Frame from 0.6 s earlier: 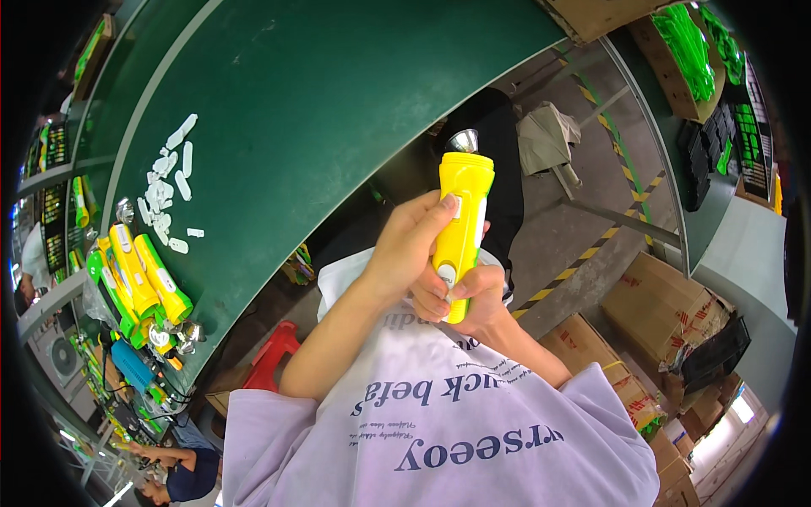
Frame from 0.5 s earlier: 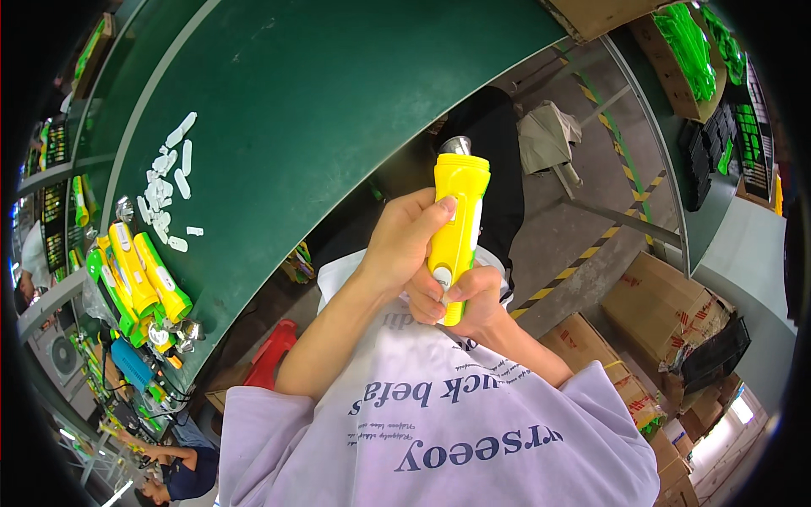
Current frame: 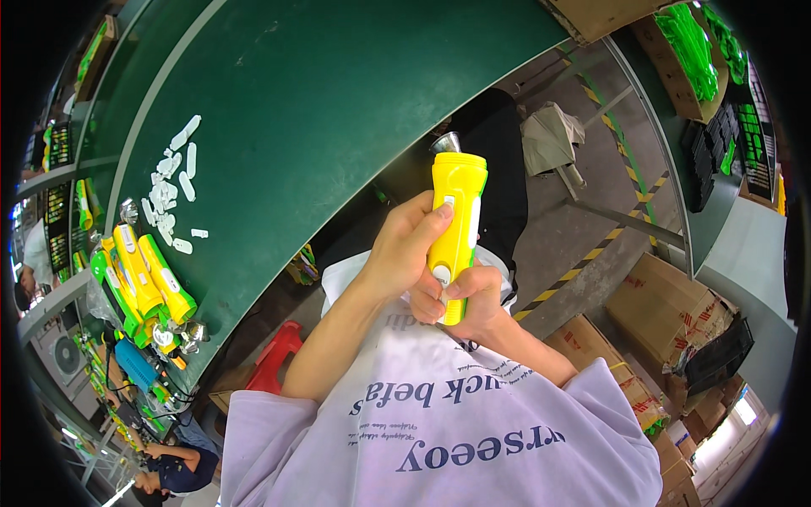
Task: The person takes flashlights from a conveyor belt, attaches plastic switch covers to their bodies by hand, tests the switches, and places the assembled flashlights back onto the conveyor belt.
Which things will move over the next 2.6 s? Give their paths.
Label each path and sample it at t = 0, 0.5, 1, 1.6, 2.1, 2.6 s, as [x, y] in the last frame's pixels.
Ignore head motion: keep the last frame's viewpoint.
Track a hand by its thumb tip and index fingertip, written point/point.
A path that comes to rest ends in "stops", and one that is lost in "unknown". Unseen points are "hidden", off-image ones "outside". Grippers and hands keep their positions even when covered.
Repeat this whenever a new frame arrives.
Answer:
yellow and green flashlight: [455, 236] [455, 235] [449, 235] [386, 203] [128, 99] [114, 102]
left hand: [446, 207]/[465, 208] [440, 197]/[464, 211] [434, 202]/[462, 209] [373, 264]/[337, 168] [137, 120]/[140, 136] [123, 86]/[109, 104]
right hand: [460, 290]/[435, 280] [454, 288]/[432, 279] [451, 287]/[432, 279] [457, 217]/[433, 187] [434, 77]/[417, 30] [446, 91]/[436, 75]

